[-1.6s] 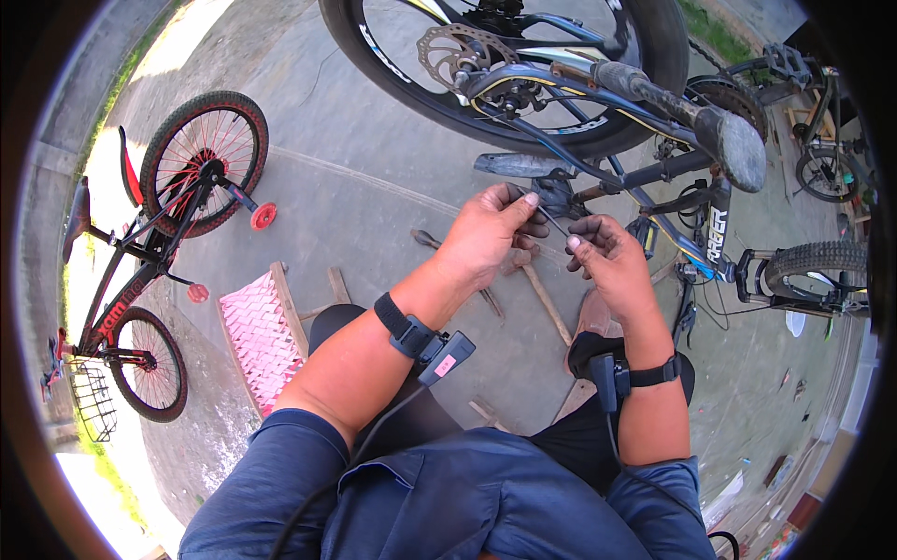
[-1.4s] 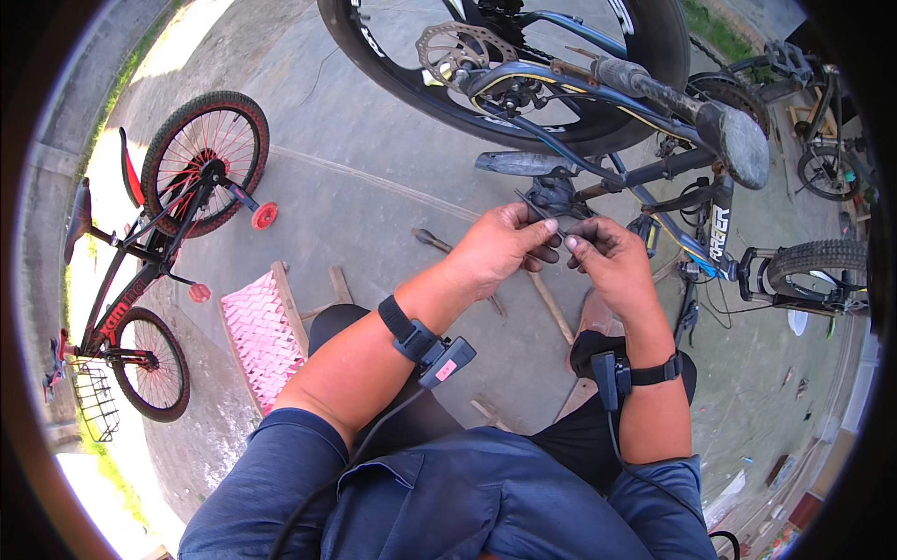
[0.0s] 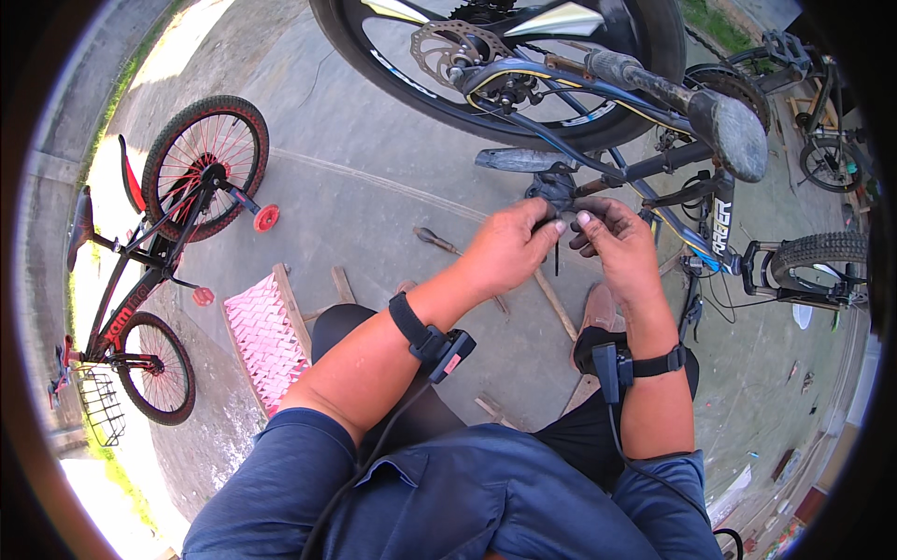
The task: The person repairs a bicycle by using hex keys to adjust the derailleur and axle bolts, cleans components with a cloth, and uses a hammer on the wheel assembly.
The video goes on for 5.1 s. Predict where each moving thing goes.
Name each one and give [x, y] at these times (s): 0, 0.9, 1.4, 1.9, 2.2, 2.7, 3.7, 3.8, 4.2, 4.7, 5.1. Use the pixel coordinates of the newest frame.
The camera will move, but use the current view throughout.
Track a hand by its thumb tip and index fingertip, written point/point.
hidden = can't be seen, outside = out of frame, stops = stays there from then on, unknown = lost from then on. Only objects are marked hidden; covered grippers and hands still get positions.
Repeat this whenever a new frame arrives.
black L-shaped hex key: [558, 241] [512, 146] [516, 147] [518, 152] [518, 154] [514, 154] [517, 158] stops
left hand: [556, 224]/[546, 227] [487, 122]/[496, 130] [495, 123]/[503, 131] [492, 124]/[502, 134] [492, 125]/[501, 134] [488, 126]/[497, 135] [488, 129]/[499, 138] stops
right hand: [584, 216]/[581, 208] [543, 108]/[545, 102] [538, 104]/[544, 104] [540, 102]/[546, 102] [537, 98]/[551, 104] [538, 100]/[548, 104] stops

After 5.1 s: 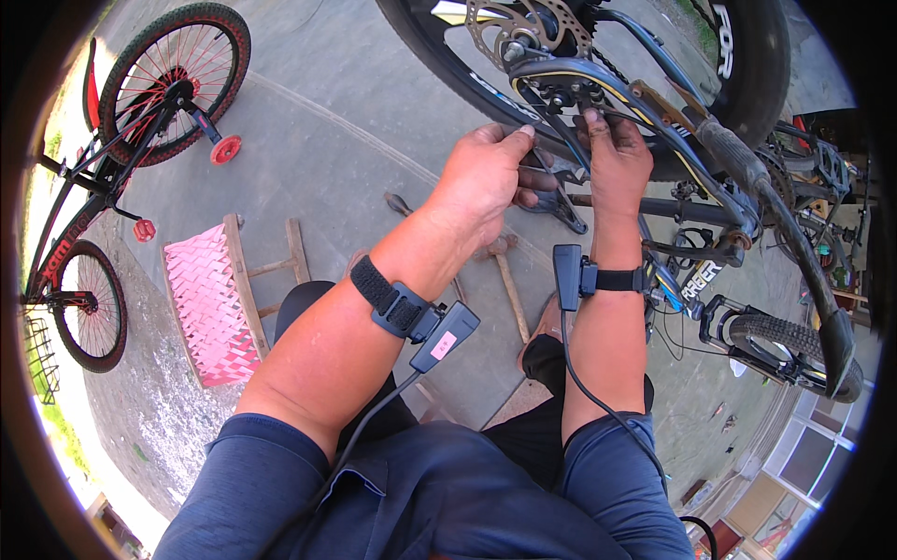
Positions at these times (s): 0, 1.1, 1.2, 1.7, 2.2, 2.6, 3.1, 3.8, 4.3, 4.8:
black L-shaped hex key: [548, 171] [549, 172] [551, 173] [554, 165] [549, 151] [546, 151] [541, 150] [547, 153] stops
left hand: [531, 129]/[538, 142] [531, 132]/[538, 146] [531, 130]/[538, 144] [526, 119]/[537, 135] [515, 108]/[529, 120] unknown
right hand: [587, 114]/[593, 110] [592, 117]/[596, 107] [599, 120]/[599, 109] [600, 113]/[604, 115] [613, 116]/[612, 111] [607, 111]/[609, 113] [611, 115]/[613, 110] [613, 119]/[614, 107] [609, 119]/[614, 111] [603, 116]/[607, 111]

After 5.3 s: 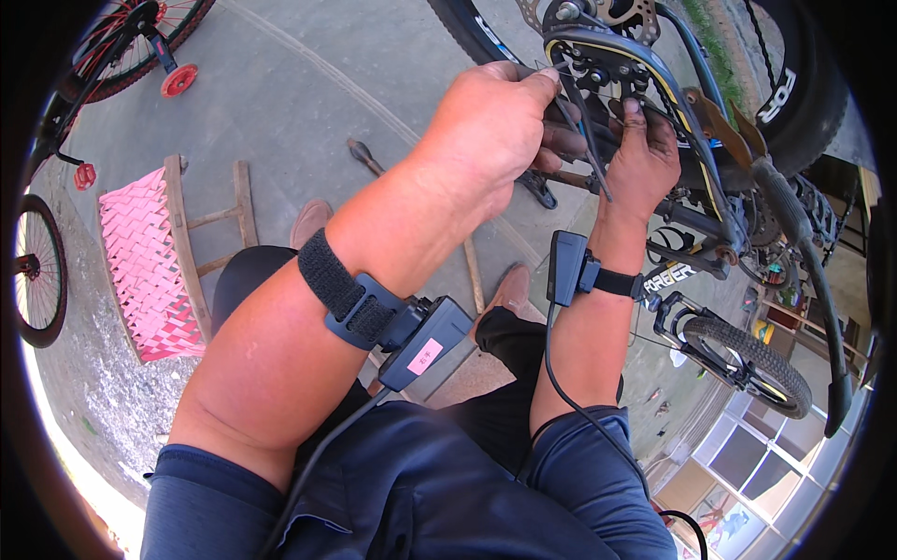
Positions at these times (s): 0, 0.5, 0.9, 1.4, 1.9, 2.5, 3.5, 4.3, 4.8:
black L-shaped hex key: [577, 133] [581, 137] [584, 141] [583, 143] [579, 143] [581, 148] [581, 152] [576, 147] [576, 154]
left hand: [555, 73]/[564, 92] [559, 76]/[570, 95] [562, 78]/[572, 97] [561, 82]/[567, 101] [560, 82]/[565, 101] [564, 89]/[568, 109] [565, 94]/[568, 114] [559, 90]/[562, 108] [561, 97]/[565, 114]

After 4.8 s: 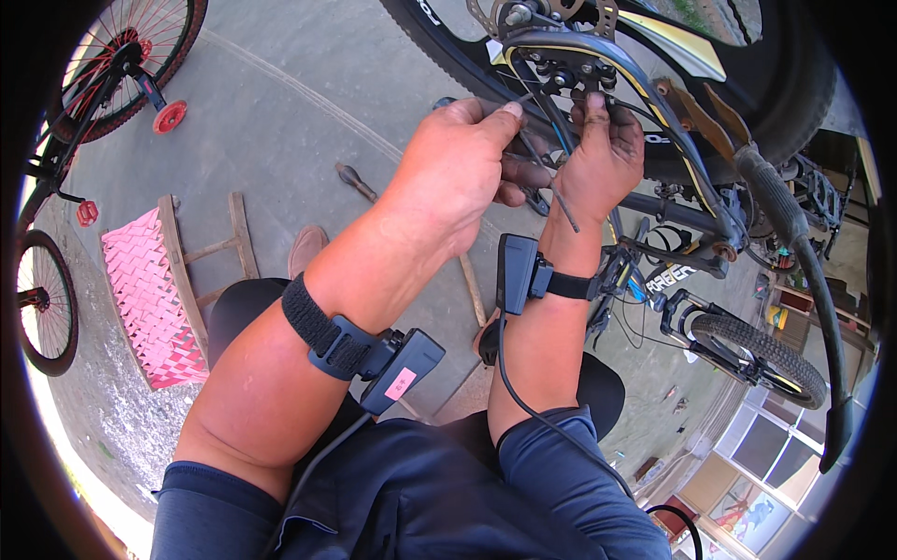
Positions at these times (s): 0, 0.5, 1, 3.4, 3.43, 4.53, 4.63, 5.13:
black L-shaped hex key: [542, 165] [543, 165] [532, 159] [522, 153] stops
left hand: [520, 107]/[528, 124] [519, 107]/[528, 124] [505, 102]/[515, 117] [489, 86]/[503, 105] [489, 87]/[503, 106] [502, 98]/[514, 117] [501, 98]/[513, 117] [495, 97]/[506, 116]

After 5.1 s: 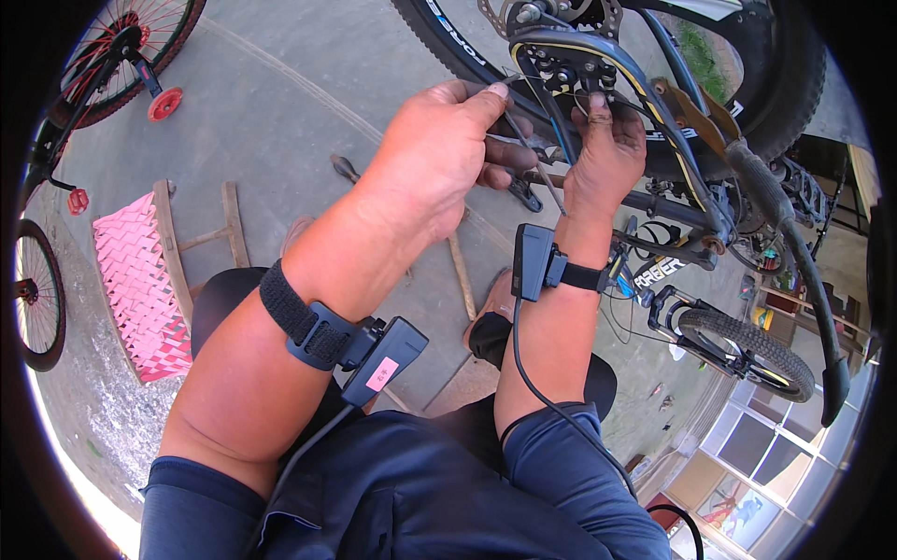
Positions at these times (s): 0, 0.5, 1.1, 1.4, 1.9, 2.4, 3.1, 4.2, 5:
black L-shaped hex key: [530, 148] [532, 148] [537, 148] [541, 152] [534, 137] [534, 137] hidden [524, 308] [546, 278]
black rear bicycle wheel with disc rotor: [579, 10] [579, 10] [579, 10] [579, 10] [579, 10] [579, 10] outside outside outside
left hand: [505, 89]/[513, 108] [508, 87]/[516, 103] [510, 87]/[520, 106] [522, 93]/[527, 110] [523, 85]/[524, 102] [529, 91]/[529, 108] unknown
right hand: [599, 95]/[605, 98] [606, 94]/[608, 101] [639, 140]/[631, 130] [671, 184]/[661, 174] [682, 237]/[674, 219] [776, 347]/[815, 268] [595, 280]/[615, 260] [598, 245]/[591, 245] [587, 260]/[580, 256]

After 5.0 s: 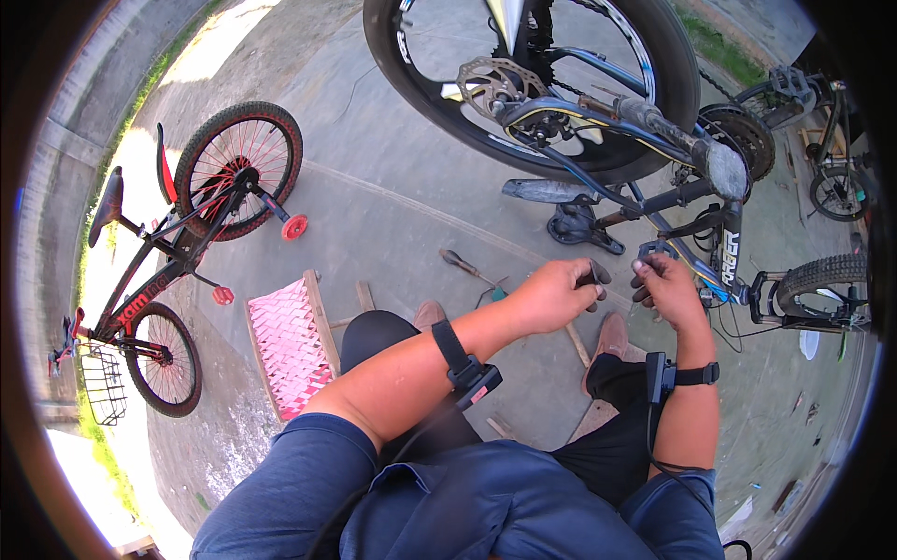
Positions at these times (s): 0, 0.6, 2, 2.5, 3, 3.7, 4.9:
black L-shaped hex key: [594, 281] [602, 282] [516, 150] [517, 151] [528, 149] stops
left hand: [598, 291]/[603, 283] [602, 308]/[594, 288] [508, 156]/[518, 158] [510, 152]/[525, 154] [523, 152]/[531, 159] [527, 160]/[532, 170] [529, 157]/[538, 167]
right hand: [639, 264]/[638, 265] [614, 252]/[612, 243] [721, 201]/[739, 177] [692, 193]/[709, 162] [688, 191]/[704, 158] stops

